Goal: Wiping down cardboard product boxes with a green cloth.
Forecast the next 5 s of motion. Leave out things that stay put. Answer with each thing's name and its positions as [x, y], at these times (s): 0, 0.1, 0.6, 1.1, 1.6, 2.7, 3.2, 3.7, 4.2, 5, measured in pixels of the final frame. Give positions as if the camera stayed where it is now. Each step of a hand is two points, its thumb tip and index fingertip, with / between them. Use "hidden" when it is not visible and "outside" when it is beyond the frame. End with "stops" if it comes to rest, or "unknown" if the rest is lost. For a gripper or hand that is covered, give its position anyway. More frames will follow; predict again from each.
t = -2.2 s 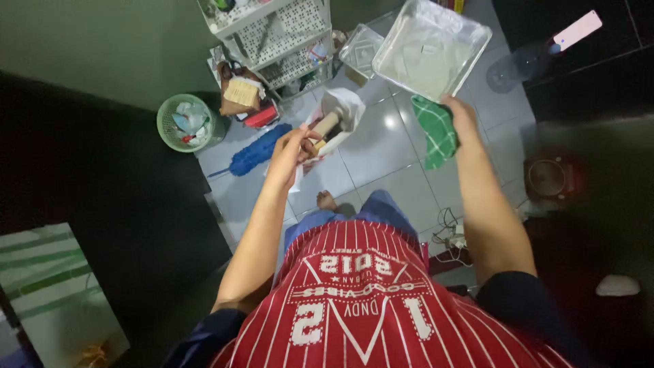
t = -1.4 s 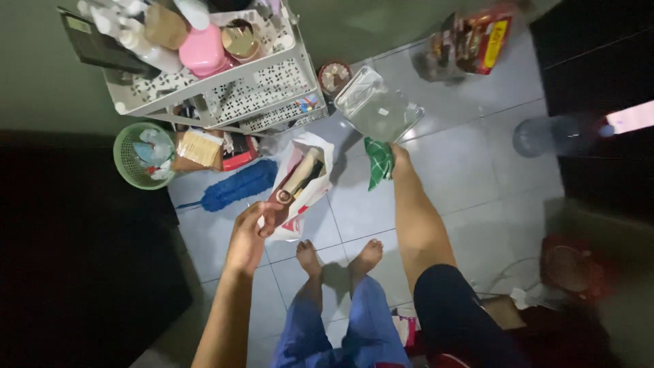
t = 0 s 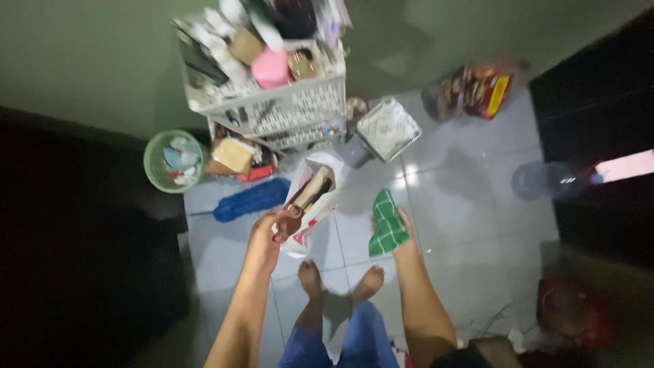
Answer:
green checked cloth: [386, 225] [374, 230] [373, 248] [354, 327] outside [384, 357] [360, 297] [360, 327] [368, 356] outside
white bag with red print: [311, 202] [305, 211] [301, 287] outside outside outside outside outside outside outside
brown Mylkflow cardboard box: [292, 215] [286, 225] [264, 279] outside outside hidden hidden hidden [298, 357] outside
left hand: [278, 215]/[290, 216] [270, 222]/[285, 223] [265, 266]/[272, 267] [200, 352]/[231, 328] outside outside outside outside/[314, 366] outside outside/[225, 367]
right hand: [397, 207]/[380, 208] [390, 221]/[371, 216] [378, 244]/[374, 228] [357, 322]/[333, 304] outside/[358, 356] [299, 362]/[306, 350] [302, 306]/[289, 288] [278, 332]/[289, 319] [296, 361]/[299, 356] outside

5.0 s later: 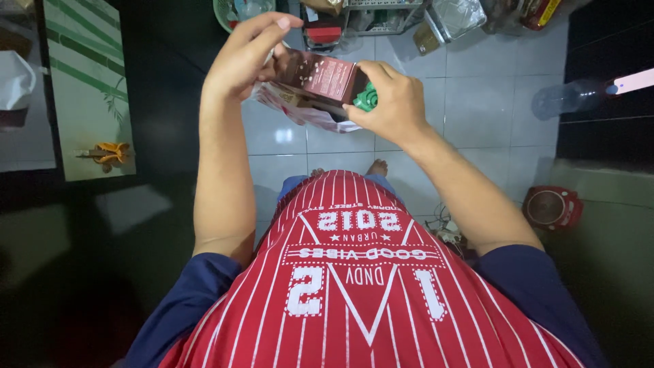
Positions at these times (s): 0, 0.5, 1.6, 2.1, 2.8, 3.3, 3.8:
green checked cloth: [366, 97] [402, 103] [465, 30] [504, 27] [392, 50] [385, 63] [363, 65]
white bag with red print: [307, 110] [293, 111] [342, 122] [318, 121] [331, 120] [319, 116] [315, 114]
brown Mylkflow cardboard box: [319, 79] [327, 79] [365, 52] [392, 45] [374, 23] [378, 23] [380, 8]
left hand: [285, 26]/[298, 23] [230, 17]/[261, 25] [317, 95]/[316, 46] [335, 71]/[318, 17] [326, 55]/[330, 53] [328, 57]/[330, 49] [329, 50]/[329, 43]
right hand: [349, 105]/[358, 67] [371, 113]/[387, 70] [433, 51]/[451, 6] outside [402, 64]/[404, 35] [388, 74]/[392, 44] [369, 71]/[370, 42]

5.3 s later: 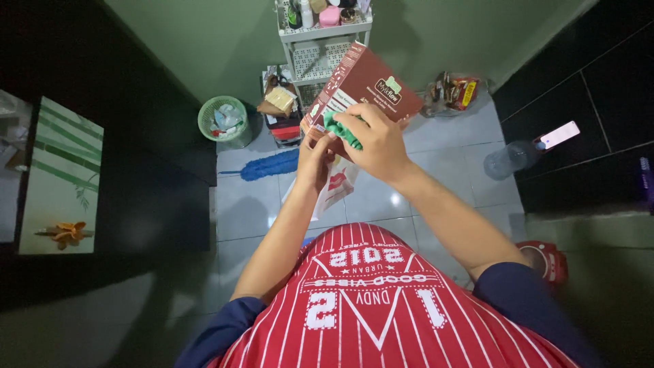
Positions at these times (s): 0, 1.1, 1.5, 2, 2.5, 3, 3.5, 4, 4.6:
green checked cloth: [342, 129] [383, 129] [372, 162] [371, 167] [371, 165] [369, 147] [362, 138] [366, 119] [393, 80]
brown Mylkflow cardboard box: [363, 97] [357, 107] [363, 116] [359, 129] [359, 128] [363, 111] [361, 103] stops
left hand: [332, 135]/[328, 128] [321, 135]/[324, 132] [326, 139]/[327, 130] [325, 147]/[328, 145] [327, 147]/[327, 139] [333, 139]/[332, 129] [332, 140]/[325, 128] [335, 137]/[332, 129] [335, 135]/[335, 130]
right hand: [347, 132]/[342, 113] [386, 139]/[385, 118] [376, 161]/[375, 143] [375, 169]/[373, 150] [378, 166]/[376, 147] [377, 148]/[369, 128] [369, 141]/[358, 121] [367, 125]/[364, 105] [388, 94]/[392, 67]

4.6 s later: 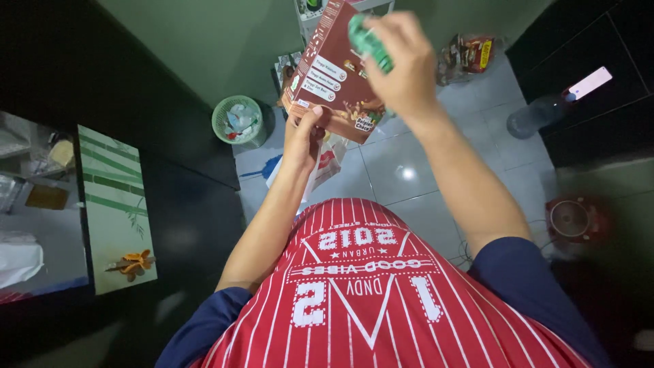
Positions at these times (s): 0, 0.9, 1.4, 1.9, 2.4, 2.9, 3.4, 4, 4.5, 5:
green checked cloth: [369, 43] [341, 64] [341, 54] [367, 42] [394, 68] [395, 88] [403, 92] [410, 80] [386, 63] [371, 49]
brown Mylkflow cardboard box: [342, 74] [341, 75] [335, 75] [334, 72] [341, 81] [346, 85] [352, 86] [349, 85] [343, 85] [344, 89]
left hand: [317, 110]/[318, 105] [317, 112]/[316, 104] [319, 112]/[316, 104] [313, 112]/[311, 101] [311, 115]/[311, 102] [316, 116]/[314, 104] [318, 116]/[318, 107] [320, 117]/[318, 105] [322, 117]/[322, 111] [325, 122]/[323, 112]
right hand: [365, 60]/[366, 28] [346, 83]/[335, 53] [345, 71]/[334, 41] [364, 64]/[360, 36] [385, 87]/[385, 60] [386, 100]/[389, 74] [387, 100]/[396, 75] [397, 84]/[406, 60] [376, 70]/[381, 42] [362, 61]/[365, 32]

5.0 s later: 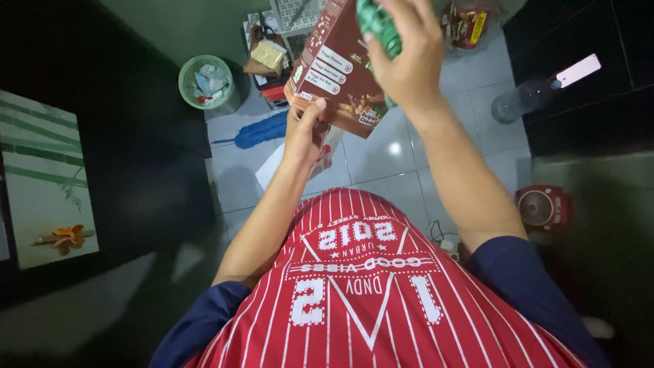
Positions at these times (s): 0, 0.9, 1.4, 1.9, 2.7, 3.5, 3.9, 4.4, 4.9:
green checked cloth: [378, 28] [384, 67] [385, 83] [390, 114] [369, 146] [442, 73] [452, 42] [439, 41] [411, 31]
white bag with red print: [315, 158] [322, 160] [307, 153] [314, 162] [326, 159] [355, 151] [361, 144] [350, 148] [315, 129]
brown Mylkflow cardboard box: [342, 66] [334, 65] [334, 68] [347, 91] [362, 91] [386, 66] [367, 66] [362, 54] [338, 41]
left hand: [320, 103]/[318, 91] [300, 105]/[302, 96] [293, 103]/[295, 90] [305, 117]/[311, 107] [323, 115]/[324, 101] [350, 101]/[346, 87] [339, 105]/[331, 92] [331, 94]/[327, 79] [304, 79]/[302, 62]
right hand: [366, 41]/[373, 7] [380, 85]/[373, 58] [376, 98]/[377, 74] [378, 124]/[386, 103] [375, 146]/[376, 124] [434, 87]/[441, 59] [438, 53]/[449, 23] [421, 58]/[432, 26] [392, 51]/[403, 15]

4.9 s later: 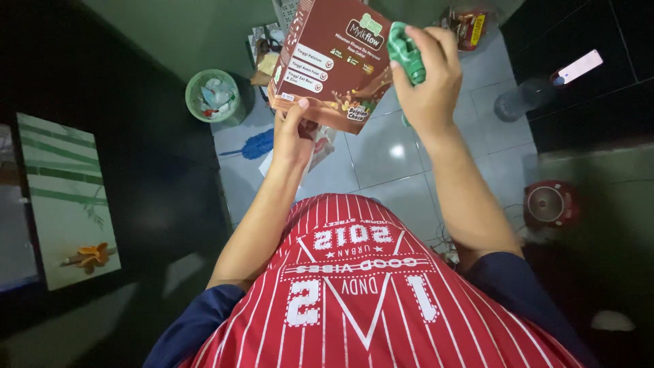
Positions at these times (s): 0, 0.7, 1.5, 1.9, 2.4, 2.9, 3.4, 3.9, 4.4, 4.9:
green checked cloth: [406, 55] [353, 116] [410, 142] [416, 132] [410, 114] [398, 129] [425, 104] [409, 94] [393, 94] [396, 99]
white bag with red print: [316, 148] [310, 156] [336, 161] [347, 157] [334, 151] [333, 164] [298, 153] [295, 150] [291, 145] [283, 145]
brown Mylkflow cardboard box: [335, 63] [344, 73] [360, 96] [360, 91] [363, 80] [357, 91] [347, 89] [333, 79] stops
left hand: [303, 102]/[301, 84] [303, 103]/[305, 88] [316, 119]/[319, 106] [315, 112]/[324, 104] [297, 88]/[323, 86] [316, 96]/[324, 93] [313, 99]/[310, 92] [304, 90]/[300, 81] stops
right hand: [388, 74]/[397, 41] [357, 123]/[356, 97] [406, 116]/[415, 85] [400, 116]/[416, 82] [393, 102]/[406, 79] [391, 127]/[385, 107] [413, 90]/[427, 59] [392, 91]/[395, 68] [379, 92]/[379, 69] [380, 98]/[382, 76]

